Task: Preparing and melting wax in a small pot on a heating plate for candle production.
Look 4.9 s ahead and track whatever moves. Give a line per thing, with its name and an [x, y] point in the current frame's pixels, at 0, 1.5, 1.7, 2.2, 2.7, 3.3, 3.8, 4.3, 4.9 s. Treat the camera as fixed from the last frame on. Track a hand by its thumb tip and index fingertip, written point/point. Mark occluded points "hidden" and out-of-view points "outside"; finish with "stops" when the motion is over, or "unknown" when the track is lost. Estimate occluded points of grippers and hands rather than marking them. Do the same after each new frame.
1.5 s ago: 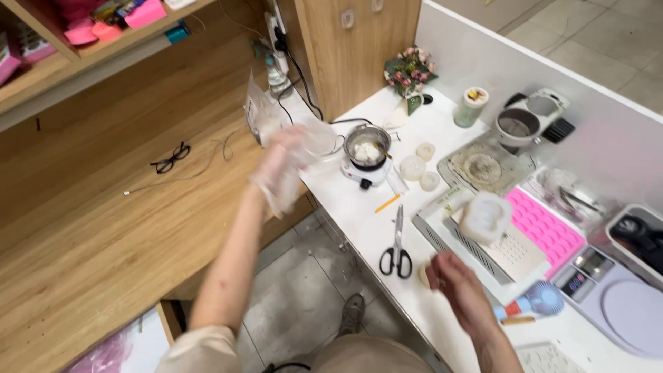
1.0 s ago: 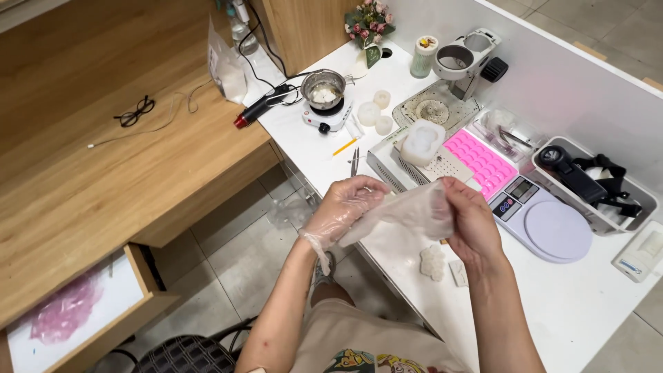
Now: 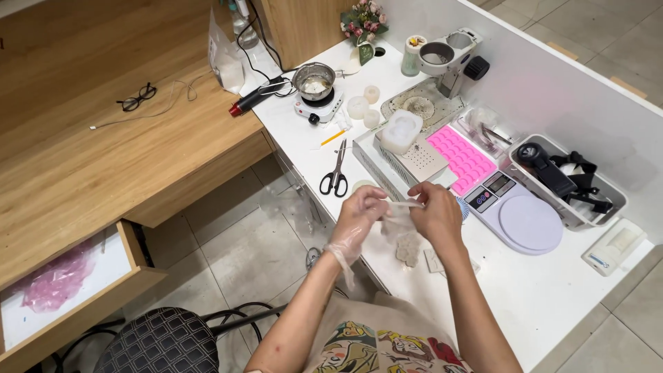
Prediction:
left hand: [389, 207]/[388, 199] [410, 222]/[390, 181] [418, 217]/[408, 186] [407, 197]/[405, 198] [421, 221]/[417, 208] [422, 221]/[428, 213] [435, 223]/[436, 205] [421, 241]/[440, 231] [417, 237]/[419, 230]
right hand: [417, 208]/[414, 195] [429, 207]/[418, 186] [421, 208]/[424, 194] [419, 228]/[408, 218] [437, 212]/[433, 205] [419, 226]/[420, 229] [434, 240]/[431, 242] [421, 245]/[420, 249] [414, 254]/[418, 256]

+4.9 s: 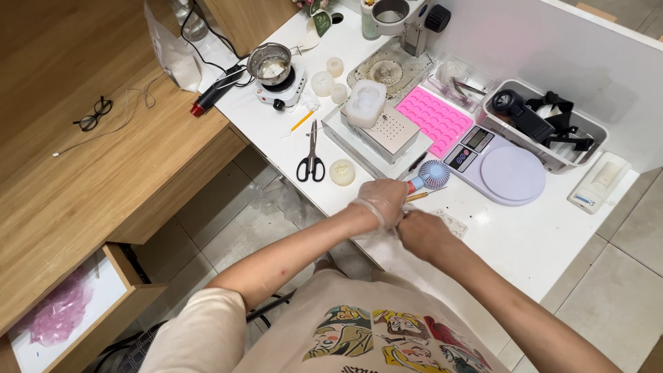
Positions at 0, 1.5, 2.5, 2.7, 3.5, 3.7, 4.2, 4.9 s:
left hand: [401, 214]/[402, 206] [400, 185]/[378, 171] [394, 214]/[388, 200] [402, 214]/[392, 203] [423, 231]/[427, 217] [420, 228]/[423, 212] [412, 232]/[422, 226] [410, 225]/[419, 218]
right hand: [402, 231]/[407, 232] [403, 202]/[403, 176] [427, 195]/[409, 196] [423, 193]/[404, 198] [452, 192]/[410, 185] [442, 194]/[403, 192] [394, 216]/[399, 221] [355, 197]/[356, 172]

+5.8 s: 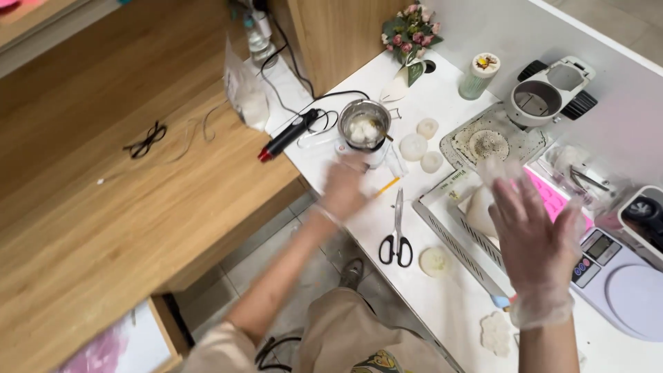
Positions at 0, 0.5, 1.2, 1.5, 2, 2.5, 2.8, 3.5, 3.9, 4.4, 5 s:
small steel melting pot with wire handle: [364, 123] [364, 123] [462, 37] [516, 56] [548, 75] [553, 83] [558, 79] stops
gold stirring spoon: [381, 132] [381, 132] [495, 50] [550, 72] [585, 86] [580, 99] [582, 93] stops
left hand: [376, 193]/[365, 155] [323, 132]/[316, 129] [390, 64]/[374, 61] [441, 78]/[425, 73] [484, 89]/[473, 84] [494, 104]/[482, 73] [508, 96]/[490, 50] [523, 269]/[509, 265] [519, 266]/[525, 229] [507, 273]/[504, 260] [361, 175]/[366, 178]
right hand: [587, 212]/[518, 173] [540, 250]/[511, 236] [641, 315]/[598, 292] outside/[636, 340] outside outside/[629, 359] outside/[615, 312] [578, 218]/[535, 196] [614, 228]/[584, 184] [617, 226]/[569, 174] [643, 240]/[574, 214]

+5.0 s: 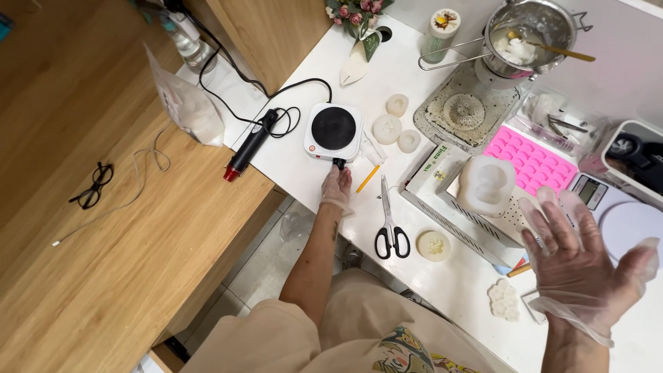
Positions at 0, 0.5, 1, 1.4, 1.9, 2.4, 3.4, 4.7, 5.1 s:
left hand: [335, 165]/[341, 167] [339, 162]/[345, 167] [330, 156]/[337, 160] [524, 313]/[528, 242] [605, 304]/[592, 290] [661, 309]/outside outside [464, 69]/[448, 29] [479, 64]/[464, 43]
right hand: [656, 246]/[567, 199] [631, 236]/[559, 210] [627, 229]/[550, 202] [657, 233]/[566, 180] outside/[630, 205] outside outside [581, 40]/[579, 59] [584, 25]/[578, 18]

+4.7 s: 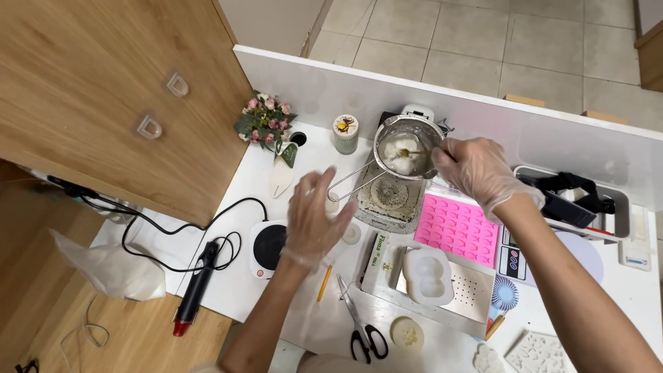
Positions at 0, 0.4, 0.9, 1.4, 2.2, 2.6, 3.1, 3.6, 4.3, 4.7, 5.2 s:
small steel melting pot with wire handle: [408, 147] [408, 147] [408, 147] [408, 147] [408, 147] [408, 147] [408, 147] [408, 147] [411, 151] [411, 149] [280, 214]
gold stirring spoon: [420, 152] [425, 156] [414, 161] [410, 162] [436, 148] [435, 149] [449, 153] [454, 153] [434, 147] [452, 149] [373, 202]
left hand: [357, 202]/[331, 171] [369, 188]/[351, 169] [366, 189]/[353, 169] [366, 191]/[354, 171] [366, 194]/[353, 175] [337, 186]/[323, 163] [292, 251]/[272, 229] [339, 161]/[358, 183] [368, 172]/[384, 195] [384, 164]/[394, 191] [247, 245]/[265, 271]
right hand: [437, 154]/[444, 165] [434, 145]/[428, 138] [432, 160]/[427, 151] [426, 166]/[423, 158] [460, 138]/[455, 138] [472, 140]/[462, 144] [489, 149]/[481, 158] [503, 150]/[490, 156] [482, 146]/[471, 151] [505, 155]/[495, 159] [418, 237]/[406, 236]

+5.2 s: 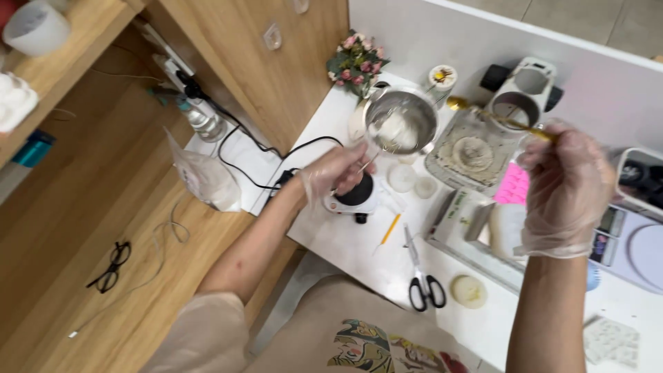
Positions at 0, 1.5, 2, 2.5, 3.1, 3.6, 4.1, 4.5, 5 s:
small steel melting pot with wire handle: [400, 121] [348, 184] [348, 182] [347, 181] [346, 181] [346, 181] [349, 181] [357, 174] [461, 179]
gold stirring spoon: [502, 120] [362, 190] [356, 188] [353, 186] [353, 187] [345, 178] [352, 181] [378, 185] [497, 202]
left hand: [365, 143]/[371, 175] [328, 209]/[326, 223] [329, 208]/[326, 222] [328, 205]/[325, 222] [328, 205]/[324, 222] [328, 205]/[325, 221] [329, 205]/[325, 221] [333, 200]/[327, 217] [414, 211]/[401, 219]
right hand: [573, 139]/[553, 142] [372, 193]/[375, 188] [366, 187]/[370, 179] [376, 190]/[372, 188] [378, 191]/[373, 189] [357, 189]/[359, 181] [362, 189]/[363, 180] [397, 196]/[394, 189] [549, 221]/[540, 214]

